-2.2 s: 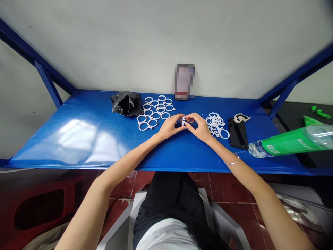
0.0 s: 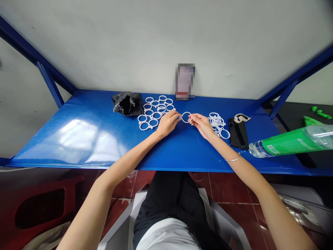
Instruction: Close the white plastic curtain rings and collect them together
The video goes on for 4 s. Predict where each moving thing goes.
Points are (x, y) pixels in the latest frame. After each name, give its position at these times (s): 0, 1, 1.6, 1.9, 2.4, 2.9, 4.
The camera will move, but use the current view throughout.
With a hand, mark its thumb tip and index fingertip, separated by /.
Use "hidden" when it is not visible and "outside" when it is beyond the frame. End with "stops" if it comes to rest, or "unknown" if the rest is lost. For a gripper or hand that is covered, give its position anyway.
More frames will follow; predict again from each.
left hand: (181, 118)/(182, 117) (181, 118)/(182, 118) (181, 118)/(182, 118) (181, 119)/(182, 118) (182, 119)/(183, 118) (181, 119)/(182, 117) (187, 124)/(186, 119)
right hand: (191, 116)/(188, 116) (185, 122)/(187, 110) (185, 123)/(186, 113) (185, 123)/(186, 113) (184, 123)/(186, 113) (185, 123)/(186, 111) (183, 126)/(183, 115)

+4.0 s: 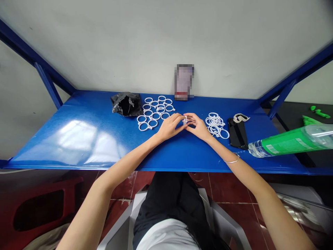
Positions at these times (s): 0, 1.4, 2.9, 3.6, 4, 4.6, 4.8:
left hand: (186, 124)/(186, 119) (190, 130)/(187, 113) (187, 124)/(182, 116) stops
right hand: (183, 126)/(183, 116) (189, 118)/(186, 113) stops

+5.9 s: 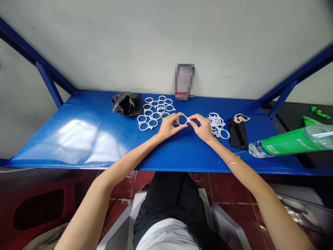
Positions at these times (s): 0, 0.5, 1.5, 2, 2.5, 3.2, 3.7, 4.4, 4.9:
left hand: (188, 126)/(184, 116) (189, 126)/(184, 116) (188, 128)/(187, 120) (188, 128)/(186, 121) (188, 129)/(187, 121) (188, 129)/(187, 124) (188, 127)/(187, 118) (188, 125)/(186, 116) (187, 124)/(185, 114)
right hand: (189, 120)/(188, 121) (188, 120)/(187, 120) (184, 124)/(182, 122) (184, 124)/(181, 124) (184, 124)/(181, 124) (184, 124)/(181, 125) (186, 121)/(184, 121) (187, 121)/(186, 118) (187, 120)/(186, 118)

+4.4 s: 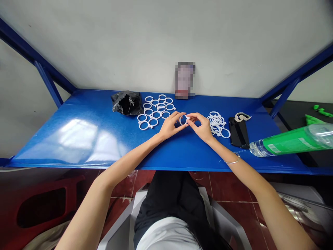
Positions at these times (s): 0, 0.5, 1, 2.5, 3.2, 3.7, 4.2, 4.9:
left hand: (188, 124)/(187, 115) (187, 123)/(185, 113) (186, 122)/(185, 110) (188, 125)/(183, 120) (188, 125)/(183, 121) (188, 126)/(183, 122) (188, 126)/(183, 121) (188, 125)/(186, 114)
right hand: (187, 120)/(186, 117) (188, 119)/(186, 117) (188, 119)/(185, 117) (186, 122)/(183, 122) (187, 122)/(183, 123) (187, 123)/(183, 123) (187, 122)/(183, 123) (188, 121)/(185, 120)

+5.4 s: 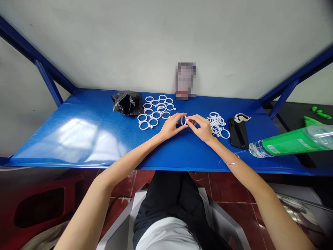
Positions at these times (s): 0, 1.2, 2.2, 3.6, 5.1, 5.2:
left hand: (189, 125)/(187, 116) (190, 129)/(187, 119) (189, 125)/(187, 115) (183, 117)/(185, 115) stops

